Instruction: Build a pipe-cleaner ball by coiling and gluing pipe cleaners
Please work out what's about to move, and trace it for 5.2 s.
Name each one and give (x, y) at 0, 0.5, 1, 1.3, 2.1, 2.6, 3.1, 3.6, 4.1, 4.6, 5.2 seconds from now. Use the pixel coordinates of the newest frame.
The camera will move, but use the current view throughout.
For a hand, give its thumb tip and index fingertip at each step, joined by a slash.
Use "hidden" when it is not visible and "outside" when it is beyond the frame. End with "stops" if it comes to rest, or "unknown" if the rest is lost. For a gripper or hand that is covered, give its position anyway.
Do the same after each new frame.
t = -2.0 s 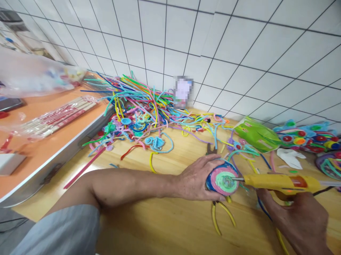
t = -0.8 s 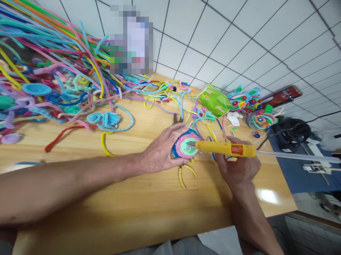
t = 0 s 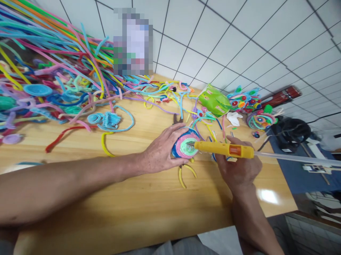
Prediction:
yellow hot glue gun: (226, 149) (225, 150) (226, 149) (228, 149) (222, 161) (220, 164) stops
right hand: (216, 145)/(225, 138) (216, 145)/(225, 136) (216, 145)/(227, 137) (217, 145)/(227, 138) (218, 160)/(217, 152) (218, 163)/(215, 152) (219, 164)/(212, 156) (218, 164)/(213, 159) stops

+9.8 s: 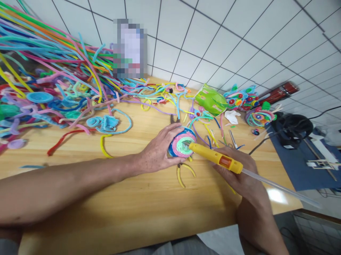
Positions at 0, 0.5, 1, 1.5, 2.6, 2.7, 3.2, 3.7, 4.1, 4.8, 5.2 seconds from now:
right hand: (213, 160)/(210, 155) (214, 160)/(212, 157) (215, 159)/(213, 156) (213, 160)/(210, 157) (214, 160)/(215, 159) stops

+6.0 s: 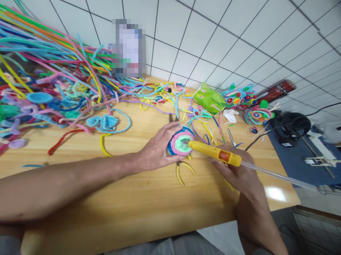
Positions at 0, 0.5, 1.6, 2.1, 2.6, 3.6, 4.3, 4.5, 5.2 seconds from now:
yellow hot glue gun: (216, 153) (216, 152) (266, 134) (264, 135) (262, 137) (258, 139) stops
dark blue pipe cleaner: (207, 139) (207, 139) (207, 139) (207, 139) (207, 139) (237, 141) (259, 139) (258, 135) (233, 136)
left hand: (184, 158)/(185, 127) (184, 158)/(185, 127) (183, 158)/(185, 128) (183, 156)/(185, 126) (183, 156)/(185, 126) (183, 155)/(184, 126) (182, 153)/(184, 127) (182, 154)/(184, 127) (201, 111)/(198, 113)
right hand: (210, 157)/(211, 158) (212, 156)/(213, 158) (244, 140)/(242, 137) (254, 135)/(255, 143) unknown

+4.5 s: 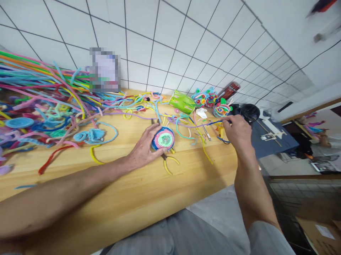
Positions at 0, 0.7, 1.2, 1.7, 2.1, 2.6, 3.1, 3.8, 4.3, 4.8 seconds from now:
dark blue pipe cleaner: (213, 123) (196, 128) (209, 119) (203, 117) (200, 124) (193, 95) (214, 133) (246, 106) (228, 106) (169, 128)
left hand: (166, 148)/(163, 127) (172, 113)/(173, 115) (170, 123)/(172, 124) (175, 96)/(174, 98) (191, 119)/(187, 124) (165, 92)/(165, 97) (194, 105)/(190, 109) (184, 110)/(181, 115) (169, 95)/(165, 79) (169, 146)/(167, 122)
right hand: (221, 122)/(218, 121) (201, 125)/(197, 125) (218, 117)/(210, 115) (218, 113)/(208, 112) (200, 117)/(195, 111) (205, 117)/(206, 110) (212, 101)/(206, 106) (285, 66)/(276, 79) (228, 101)/(227, 102) (177, 127)/(175, 129)

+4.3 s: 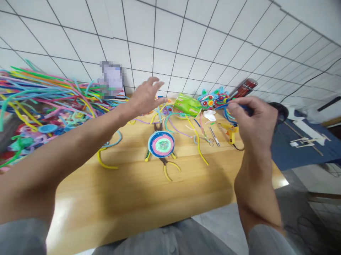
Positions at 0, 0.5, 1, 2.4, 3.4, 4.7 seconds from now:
dark blue pipe cleaner: (228, 110) (164, 134) (171, 138) (170, 142) (170, 142) (173, 142)
left hand: (168, 100)/(165, 84) (165, 152)/(164, 127) (165, 153)/(164, 132) (159, 145)/(163, 134) (157, 144)/(161, 134) (162, 142)/(163, 133)
right hand: (230, 104)/(229, 105) (173, 133)/(170, 135) (166, 139)/(166, 140) (165, 141)/(167, 145) (167, 142)/(166, 144) (170, 142)/(166, 141)

